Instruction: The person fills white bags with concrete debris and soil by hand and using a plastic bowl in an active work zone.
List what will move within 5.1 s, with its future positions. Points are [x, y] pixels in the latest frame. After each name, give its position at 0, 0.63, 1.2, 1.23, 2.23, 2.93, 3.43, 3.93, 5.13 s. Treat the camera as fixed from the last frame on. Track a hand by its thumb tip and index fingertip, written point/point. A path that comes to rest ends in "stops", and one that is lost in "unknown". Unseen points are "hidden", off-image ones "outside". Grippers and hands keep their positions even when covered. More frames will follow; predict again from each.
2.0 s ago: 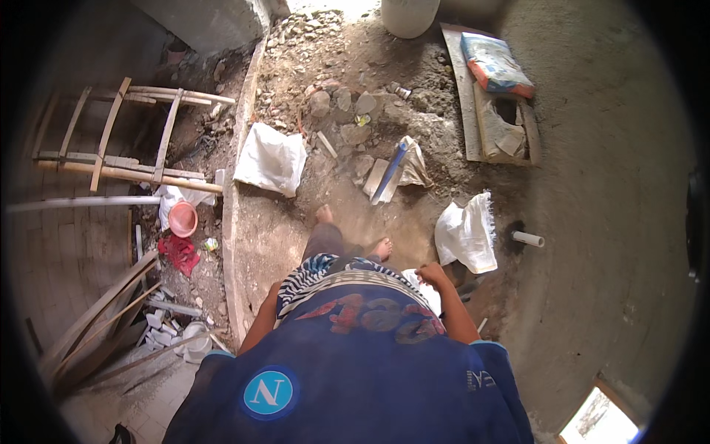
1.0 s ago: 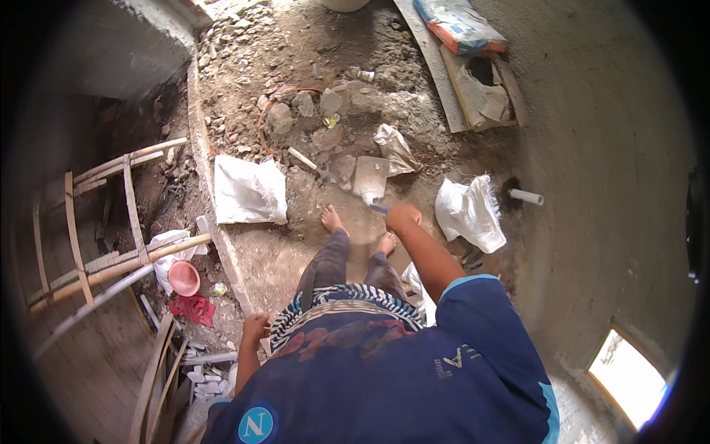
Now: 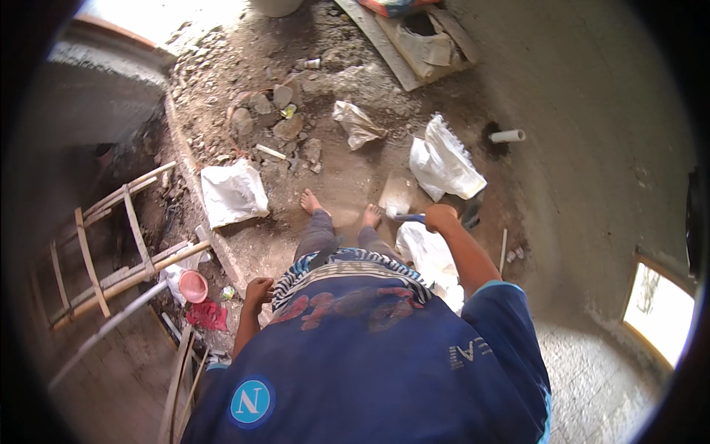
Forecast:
blue-handled hoe: [397, 211] [405, 218] [400, 214] [401, 213] [405, 190] [413, 194] [413, 194] [413, 194] hidden
left hand: [272, 279]/[273, 282] [270, 280]/[270, 283] [270, 266]/[268, 268] [270, 267]/[269, 268] [294, 300]/[295, 303] [306, 262]/[305, 261] [273, 254]/[276, 262] [273, 242]/[275, 247] [229, 204]/[229, 205]
right hand: [436, 228]/[434, 224] [436, 245]/[443, 249] [433, 249]/[442, 254] [432, 248]/[442, 253] [432, 214]/[437, 219] [375, 249]/[380, 243] [339, 232]/[351, 236] [338, 192]/[346, 190] [240, 189]/[245, 184]

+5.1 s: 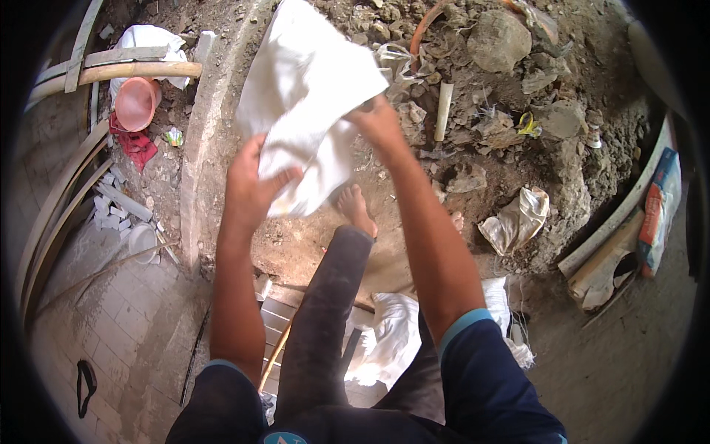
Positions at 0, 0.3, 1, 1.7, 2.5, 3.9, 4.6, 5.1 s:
white woven sack with yellow stripe: [307, 109] [284, 157] [306, 144] [319, 125] [312, 144] [311, 150] [278, 155] [289, 160]
rough concrete chunk: [412, 118] [412, 118] [395, 120] [351, 176] hidden [283, 128] stops
left hand: [290, 156]/[286, 140] [238, 206]/[242, 197] [251, 179]/[255, 170] [298, 170]/[313, 161] [252, 184]/[278, 161] [244, 185]/[265, 163] [199, 214]/[221, 183] [211, 202]/[231, 178]
right hand: [339, 108]/[355, 94] [339, 138]/[350, 124] [395, 129]/[413, 106] [362, 200]/[372, 153] [345, 181]/[338, 171] [457, 184]/[460, 176] [360, 145]/[360, 143] [399, 121]/[417, 142]

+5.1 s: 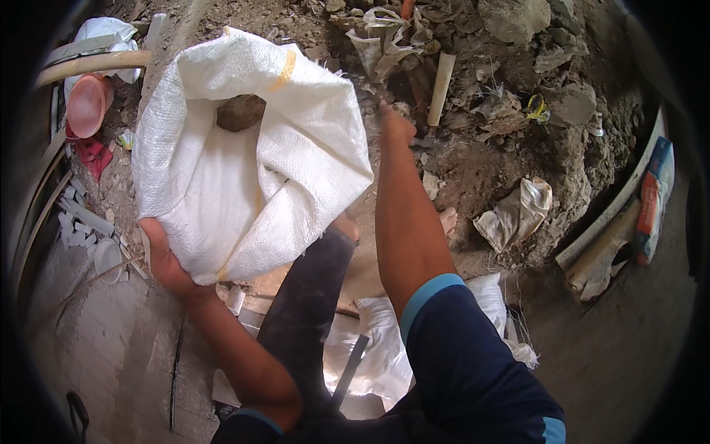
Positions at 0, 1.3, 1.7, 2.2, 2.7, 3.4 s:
white woven sack with yellow stripe: [250, 155] [253, 149] [239, 150] [235, 139] [230, 139] hidden
crumpled dirty plastic scrap: [379, 42] [371, 33] [399, 87] [352, 164] [199, 137] hidden
left hand: [144, 223]/[171, 186] [164, 207]/[198, 169] [153, 210]/[188, 170] [164, 187]/[202, 151] [144, 222]/[176, 179] unknown
right hand: [383, 104]/[403, 129] [365, 55]/[393, 17] [369, 80]/[369, 68] [342, 147]/[309, 123] [199, 171]/[207, 130] [486, 2]/[553, 31]

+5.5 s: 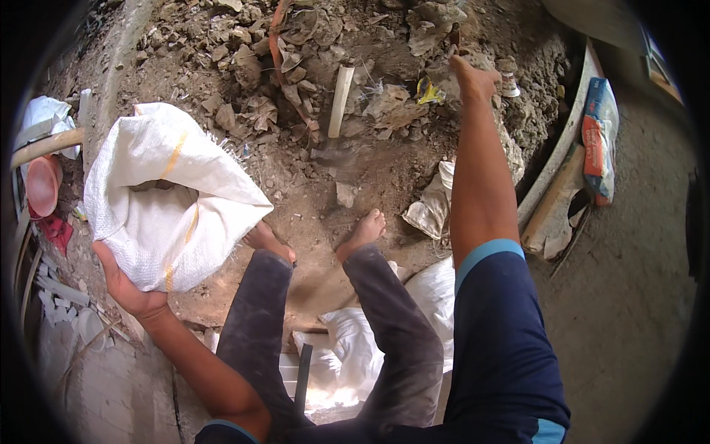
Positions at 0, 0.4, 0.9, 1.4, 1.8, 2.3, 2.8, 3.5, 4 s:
white woven sack with yellow stripe: hidden [170, 201] [154, 218] [162, 208] [164, 205] [167, 210] [155, 213] [164, 215] [160, 220]
flat grey concrete piece: [475, 64] [332, 139] [152, 207] hidden hidden hidden hidden hidden hidden
flat brown concrete slab: hidden [454, 74] [454, 74] [466, 73] [455, 108] [437, 161] [131, 226] [143, 212] [143, 212]
jagged tan debris piece: [393, 108] [393, 108] [393, 108] [393, 108] [393, 108] [393, 108] [393, 108] [379, 108] [393, 174]
small yellow wrapper: [429, 92] [429, 92] [429, 92] [429, 92] [429, 92] [429, 92] [429, 92] [429, 92] [429, 124]
right hand: [454, 60]/[491, 80] [344, 143]/[354, 110] [260, 175]/[273, 156] [474, 76]/[483, 64] [442, 114]/[458, 98] [448, 168]/[472, 152] [161, 267]/[156, 224] [400, 79]/[386, 94] [408, 146]/[402, 143]

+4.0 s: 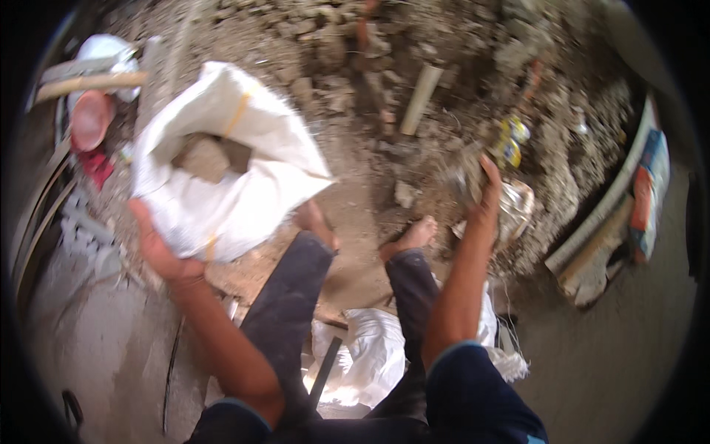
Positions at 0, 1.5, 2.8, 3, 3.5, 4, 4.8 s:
white woven sack with yellow stripe: [224, 166] [159, 180] [174, 184] [159, 196] [220, 249] [273, 246] [132, 338]
jagged tan debris piece: [466, 183] [139, 196] [190, 172] hidden hidden hidden hidden
small yellow wrapper: [511, 142] [101, 154] [101, 154] [101, 154] hidden hidden hidden
left hand: [138, 203]/[169, 166] [121, 266]/[130, 223] [124, 252]/[135, 213] [122, 272]/[134, 230] [153, 258]/[179, 231] [233, 259]/[237, 243] [107, 334]/[116, 323]
right hand: [486, 159]/[480, 155] [153, 212]/[162, 193] [227, 148]/[221, 154] [220, 126]/[224, 139] [290, 210]/[302, 213] [304, 281]/[319, 268] [104, 393]/[138, 397]

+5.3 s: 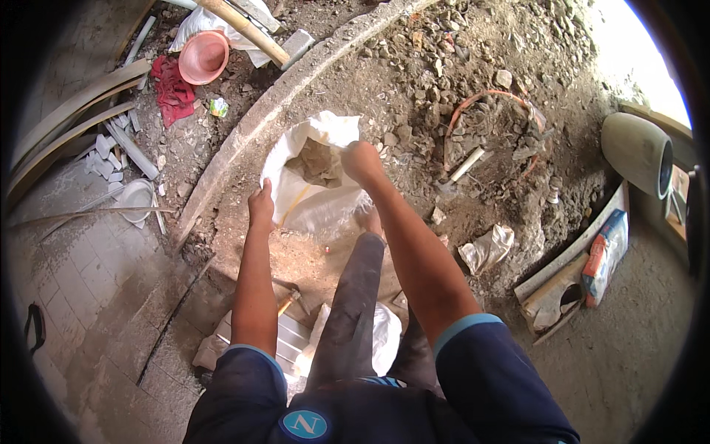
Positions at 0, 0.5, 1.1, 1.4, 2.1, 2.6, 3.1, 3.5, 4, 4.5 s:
white woven sack with yellow stripe: [314, 175] [328, 186] [313, 170] [324, 151] [340, 165] [340, 162] [320, 187] [365, 234] [435, 250] [427, 237]
left hand: [264, 179]/[269, 190] [264, 184]/[271, 200] [262, 143]/[253, 143] [268, 152]/[244, 147] [311, 177]/[316, 176] [302, 195]/[307, 194] [256, 218]/[275, 206] [274, 227]/[299, 214] [364, 251]/[377, 248] [369, 227]/[371, 230]
right hand: [335, 146]/[344, 151] [391, 177]/[391, 179] [381, 205]/[383, 205] [387, 186]/[390, 186] [374, 250]/[373, 243] [380, 139]/[400, 123] [345, 173]/[339, 172] [415, 250]/[415, 238] [470, 276]/[469, 273] [447, 258]/[454, 255]

